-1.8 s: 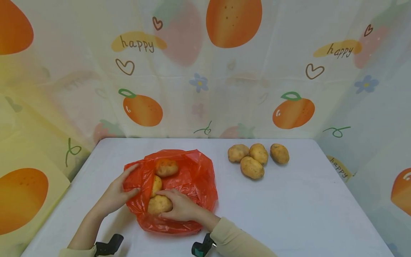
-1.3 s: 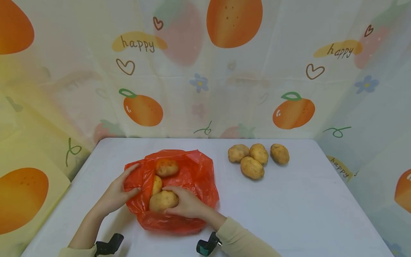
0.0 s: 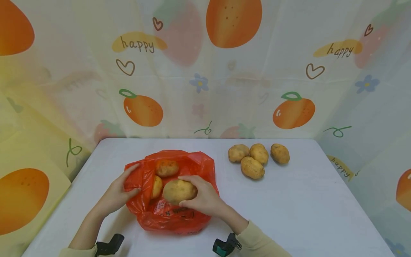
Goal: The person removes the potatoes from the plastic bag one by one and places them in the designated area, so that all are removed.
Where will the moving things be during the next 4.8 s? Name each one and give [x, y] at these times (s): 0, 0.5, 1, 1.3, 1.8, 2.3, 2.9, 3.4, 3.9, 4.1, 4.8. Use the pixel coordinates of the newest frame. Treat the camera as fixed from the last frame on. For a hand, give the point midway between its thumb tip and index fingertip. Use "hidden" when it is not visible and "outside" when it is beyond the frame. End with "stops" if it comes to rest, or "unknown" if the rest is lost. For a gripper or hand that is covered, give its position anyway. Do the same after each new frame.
yellow-brown potato: [179, 192] [192, 186] [206, 183] [218, 179] [239, 171] [257, 166] [276, 165] [280, 169] stops
right hand: [175, 190] [188, 185] [203, 182] [215, 178] [236, 171] [256, 166] [272, 164] [277, 166] stops

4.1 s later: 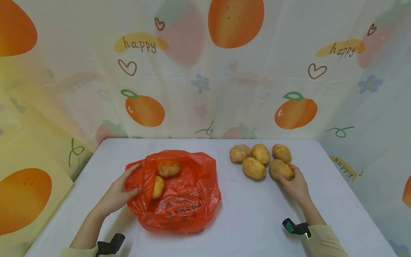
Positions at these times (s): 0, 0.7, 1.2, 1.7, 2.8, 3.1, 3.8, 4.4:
right hand: [279, 168] [279, 167] [280, 167] [281, 164] [254, 158] [246, 157] [217, 158] [194, 160]

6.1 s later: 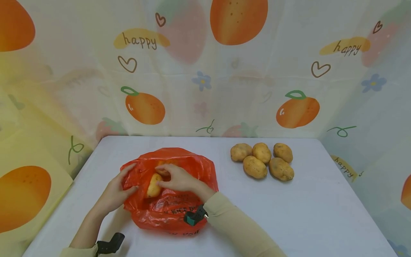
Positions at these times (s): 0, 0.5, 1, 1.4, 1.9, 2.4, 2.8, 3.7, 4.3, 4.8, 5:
yellow potato: [154, 186] [154, 186] [154, 185] [153, 186] [153, 186] [155, 187] [157, 185] [162, 181] [170, 176] [196, 169] [207, 165]
right hand: [153, 175] [151, 179] [148, 181] [147, 184] [146, 184] [149, 184] [152, 183] [156, 181] [167, 175] [194, 169] [205, 165]

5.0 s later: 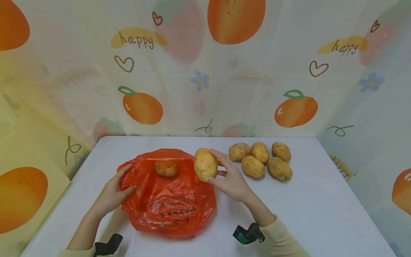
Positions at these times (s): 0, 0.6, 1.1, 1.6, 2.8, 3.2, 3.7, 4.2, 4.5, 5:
yellow potato: [205, 165] [225, 168] [239, 177] [244, 184] stops
right hand: [204, 165] [223, 167] [235, 176] [240, 183] [242, 185] [242, 185] [247, 181] [243, 177] [234, 176] [218, 173]

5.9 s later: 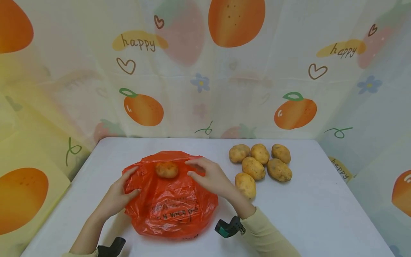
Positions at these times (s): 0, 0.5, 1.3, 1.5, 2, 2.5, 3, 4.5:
yellow-brown potato: [167, 170] [167, 170] [168, 170] [168, 169] [168, 169] [167, 169] [168, 172] [167, 180]
right hand: [184, 169] [170, 170] [167, 169] [168, 168] [168, 169] [168, 170] [169, 172] [166, 177]

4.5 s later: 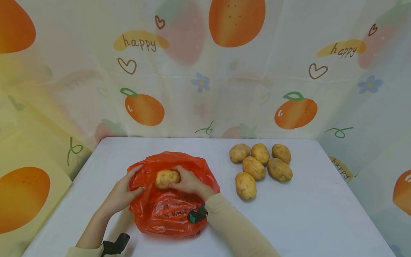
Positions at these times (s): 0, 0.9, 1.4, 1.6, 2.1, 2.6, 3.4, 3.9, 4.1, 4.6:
yellow-brown potato: [168, 179] [168, 181] [169, 178] [171, 178] [180, 180] [196, 180] [234, 175] [253, 177] [259, 178] [270, 182]
right hand: [166, 177] [166, 178] [167, 175] [170, 176] [181, 178] [197, 179] [235, 178] [254, 179] [260, 180] [270, 183]

